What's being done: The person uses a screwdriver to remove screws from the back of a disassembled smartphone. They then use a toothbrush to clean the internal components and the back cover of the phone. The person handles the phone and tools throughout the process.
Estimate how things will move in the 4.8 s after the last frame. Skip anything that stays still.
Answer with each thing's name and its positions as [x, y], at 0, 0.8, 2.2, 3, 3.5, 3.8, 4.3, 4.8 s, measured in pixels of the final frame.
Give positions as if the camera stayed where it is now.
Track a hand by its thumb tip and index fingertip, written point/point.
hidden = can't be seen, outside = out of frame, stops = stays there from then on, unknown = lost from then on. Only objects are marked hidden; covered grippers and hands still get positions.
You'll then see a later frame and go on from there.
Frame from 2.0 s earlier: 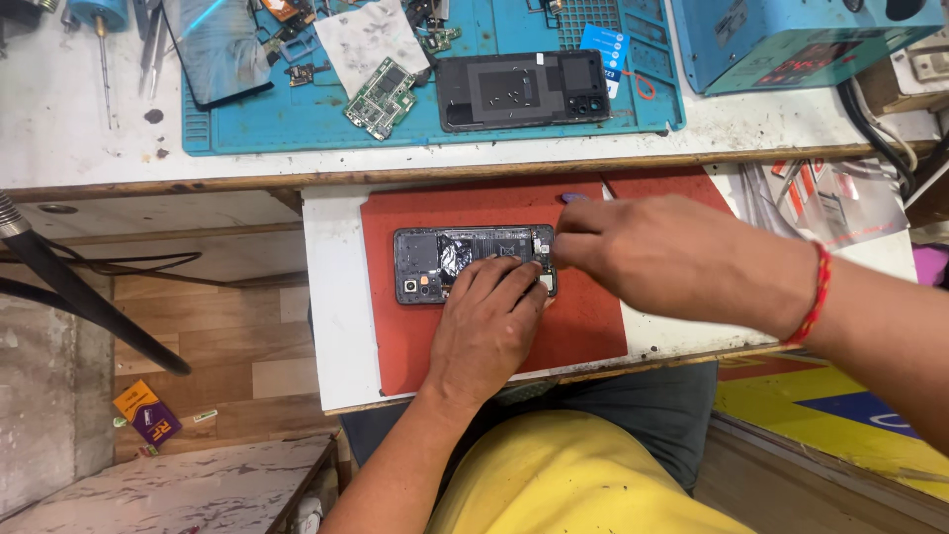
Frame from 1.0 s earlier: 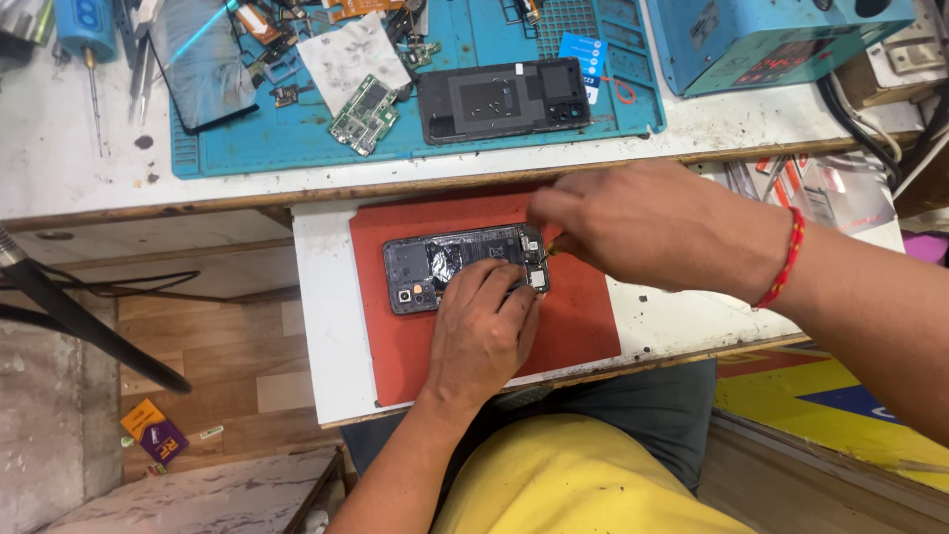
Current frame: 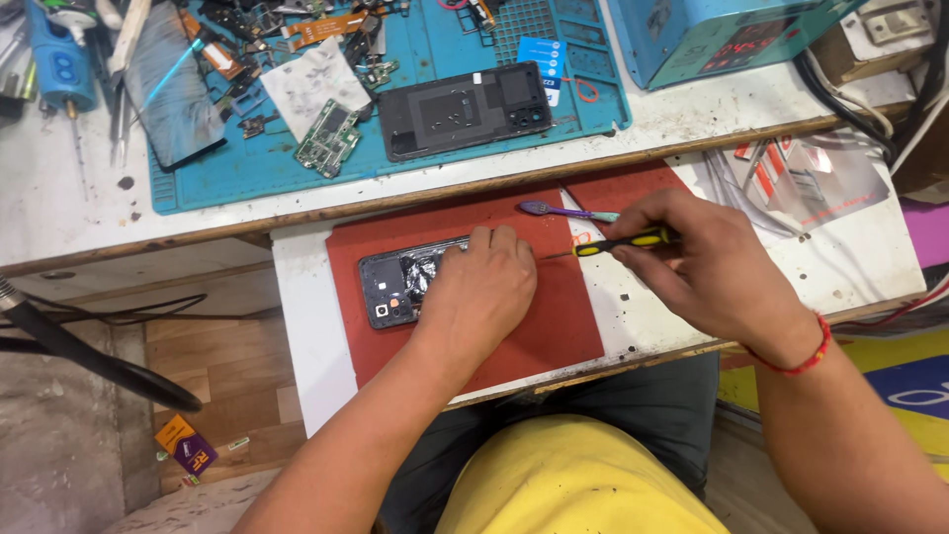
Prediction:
yellow and black screwdriver: [623, 242] [650, 274] [547, 240] [532, 230] [517, 244] [498, 256] stops
left hand: [512, 269]/[504, 265] [479, 199]/[467, 191] [499, 304]/[496, 285] stops
right hand: [623, 253]/[628, 230] [650, 287]/[667, 275] [535, 251]/[583, 231] [508, 243]/[540, 208] [501, 244]/[525, 214] [511, 264]/[509, 247] [507, 249]/[501, 232] [503, 238]/[502, 221]

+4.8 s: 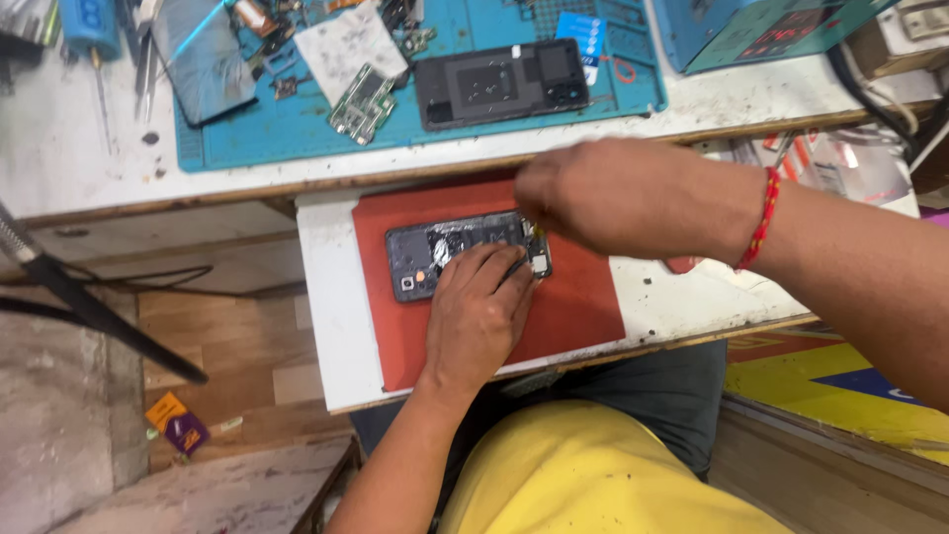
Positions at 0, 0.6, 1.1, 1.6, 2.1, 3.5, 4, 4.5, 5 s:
yellow and black screwdriver: [537, 231] [607, 212] [668, 260] [667, 259] [630, 266] [571, 261] [569, 256] [563, 264] [566, 265]
left hand: [530, 287]/[527, 269] [518, 257]/[518, 255] [532, 250]/[521, 232] [486, 96]/[480, 89] [552, 291]/[545, 267] [536, 289]/[536, 270] stops
right hand: [548, 218]/[546, 201] [605, 225]/[609, 197] [670, 269]/[683, 254] [667, 270]/[683, 260] [630, 272]/[654, 268] [581, 270]/[583, 247] [577, 274]/[576, 247] [587, 273]/[559, 256] [583, 263]/[576, 251]

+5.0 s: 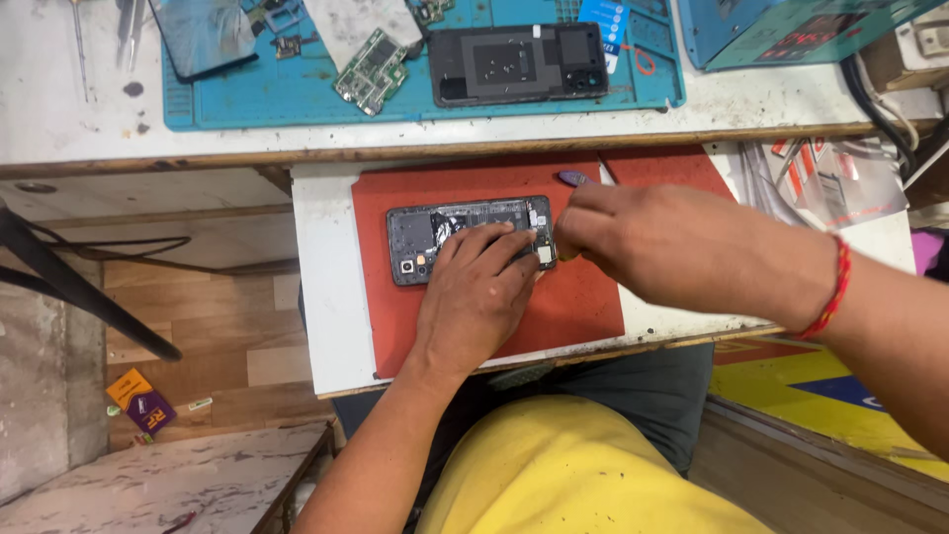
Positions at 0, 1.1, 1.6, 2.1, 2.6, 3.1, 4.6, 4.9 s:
yellow and black screwdriver: [568, 252] [665, 251] [658, 266] [661, 267] [657, 261] [664, 260] [532, 187] [529, 186]
left hand: [534, 274]/[534, 255] [537, 265]/[525, 255] [526, 271]/[521, 260] [520, 267]/[520, 253] [524, 262]/[521, 253] [479, 74]/[488, 58] [527, 278]/[519, 236] [525, 279]/[517, 237]
right hand: [587, 250]/[580, 238] [668, 261]/[684, 255] [663, 279]/[676, 271] [666, 279]/[682, 271] [666, 275]/[680, 266] [666, 274]/[687, 266] [555, 187]/[548, 166] [547, 196]/[535, 178]

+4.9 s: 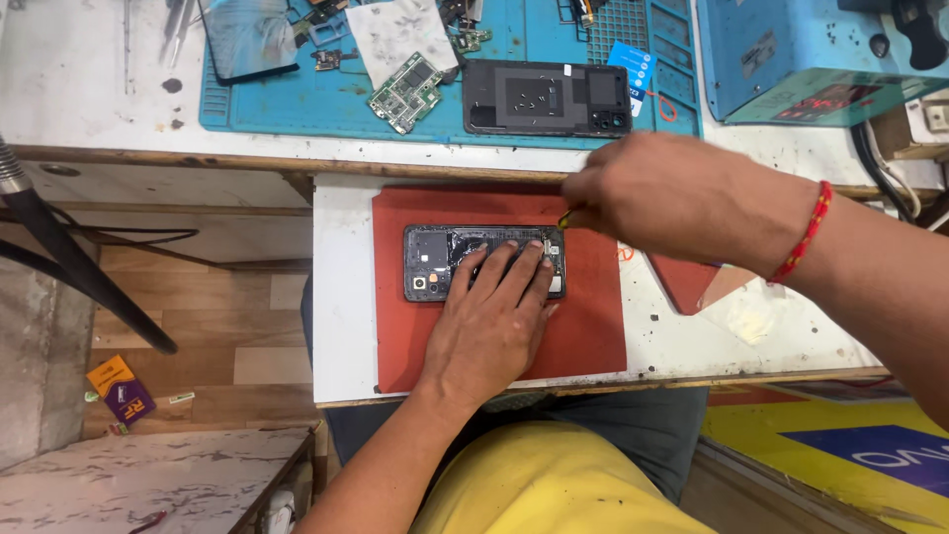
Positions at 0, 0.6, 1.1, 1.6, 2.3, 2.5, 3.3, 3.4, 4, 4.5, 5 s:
yellow and black screwdriver: [566, 218] [552, 225] [564, 209] [571, 203] [589, 212] [604, 222] [776, 209] [769, 227] [718, 311] stops
left hand: [550, 308]/[546, 265] [550, 308]/[546, 269] [551, 305]/[547, 266] [552, 306]/[549, 267] [550, 307]/[545, 270] [550, 297]/[548, 266] [536, 239]/[539, 240] [541, 239]/[540, 241] [498, 103]/[511, 88] [383, 284]/[371, 258] [365, 257]/[340, 238]
right hand: [583, 230]/[573, 211] [568, 217]/[564, 201] [569, 216]/[563, 196] [575, 212]/[571, 198] [584, 213]/[576, 181] [591, 223]/[586, 196] [694, 221]/[712, 196] [698, 236]/[717, 213] [678, 319]/[695, 309] [600, 318]/[617, 264] [534, 322]/[530, 240]

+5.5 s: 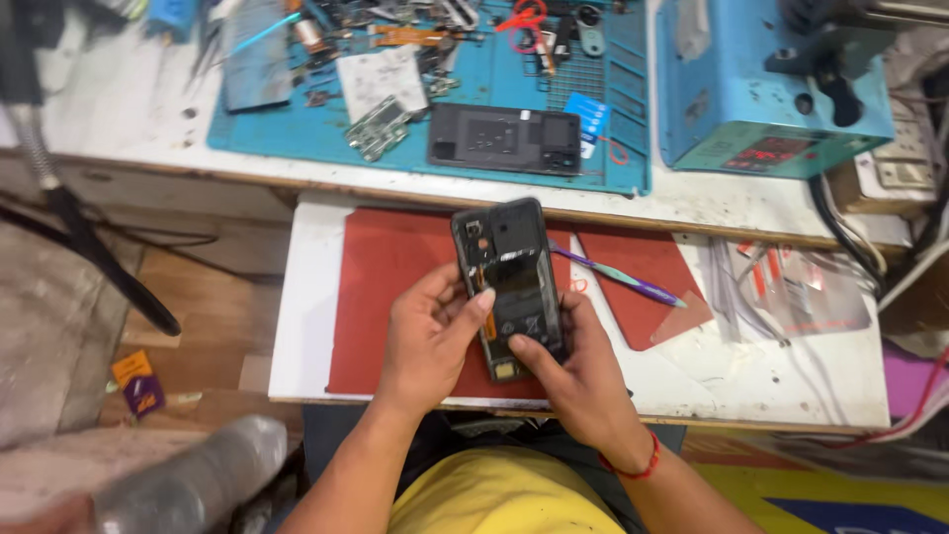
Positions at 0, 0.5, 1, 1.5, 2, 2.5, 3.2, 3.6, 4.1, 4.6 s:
opened black smartphone: [509, 291] [526, 356] [518, 368] [525, 373] [525, 378] [503, 347] [492, 310] [490, 334] [498, 338] [498, 359]
left hand: [491, 296]/[494, 268] [496, 351]/[512, 324] [487, 354]/[503, 331] [495, 371]/[512, 345] [496, 373]/[515, 347] [474, 348]/[486, 321] [450, 320]/[468, 300] [396, 294]/[480, 294] [500, 342]/[527, 303] [513, 380]/[531, 317]
right hand: [518, 342]/[534, 308] [548, 402]/[548, 372] [544, 411]/[540, 379] [550, 373]/[542, 349] [550, 377]/[545, 354] [544, 380]/[531, 350] [535, 354]/[535, 318] [565, 319]/[547, 299] [557, 325]/[528, 309] [537, 314]/[531, 303]

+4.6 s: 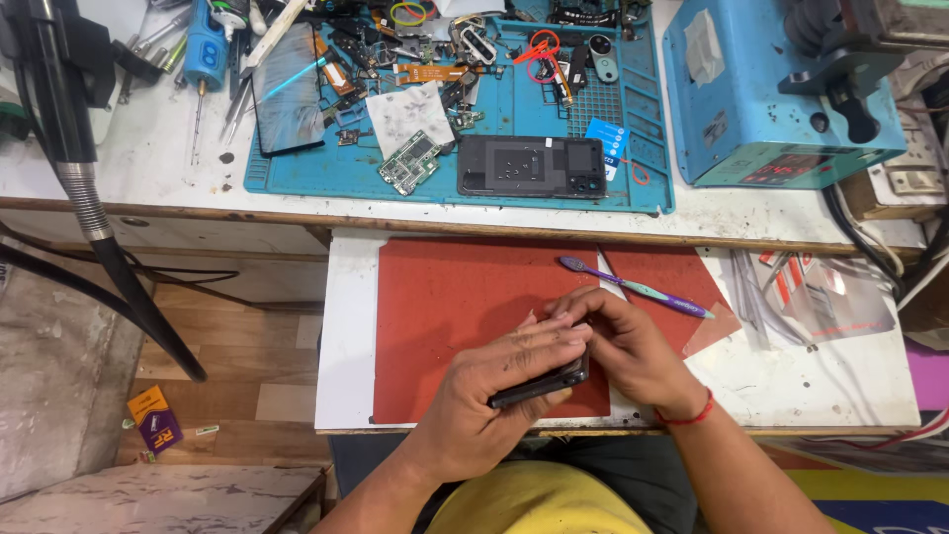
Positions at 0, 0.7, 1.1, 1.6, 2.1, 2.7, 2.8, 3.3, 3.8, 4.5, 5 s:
opened black smartphone: [540, 380] [545, 331] [563, 353] [527, 355] [546, 380] [539, 379] [538, 381] [544, 381] [516, 384] [532, 383] [474, 356]
left hand: [571, 403]/[585, 341] [534, 355]/[535, 318] [531, 364]/[535, 314] [512, 356]/[516, 337] [545, 401]/[546, 309] [566, 363]/[527, 320] [566, 362]/[526, 321] [571, 361]/[536, 323] [563, 361]/[495, 325] [571, 370]/[518, 328] [518, 329]/[466, 330]
right hand: [572, 333]/[566, 323] [591, 326]/[594, 299] [558, 365]/[583, 317] [578, 358]/[579, 336] [585, 347]/[579, 329] [579, 403]/[576, 396] [576, 405]/[575, 399] [578, 402]/[577, 405] [568, 465]/[584, 414] [635, 431]/[654, 413] [542, 383]/[557, 383]

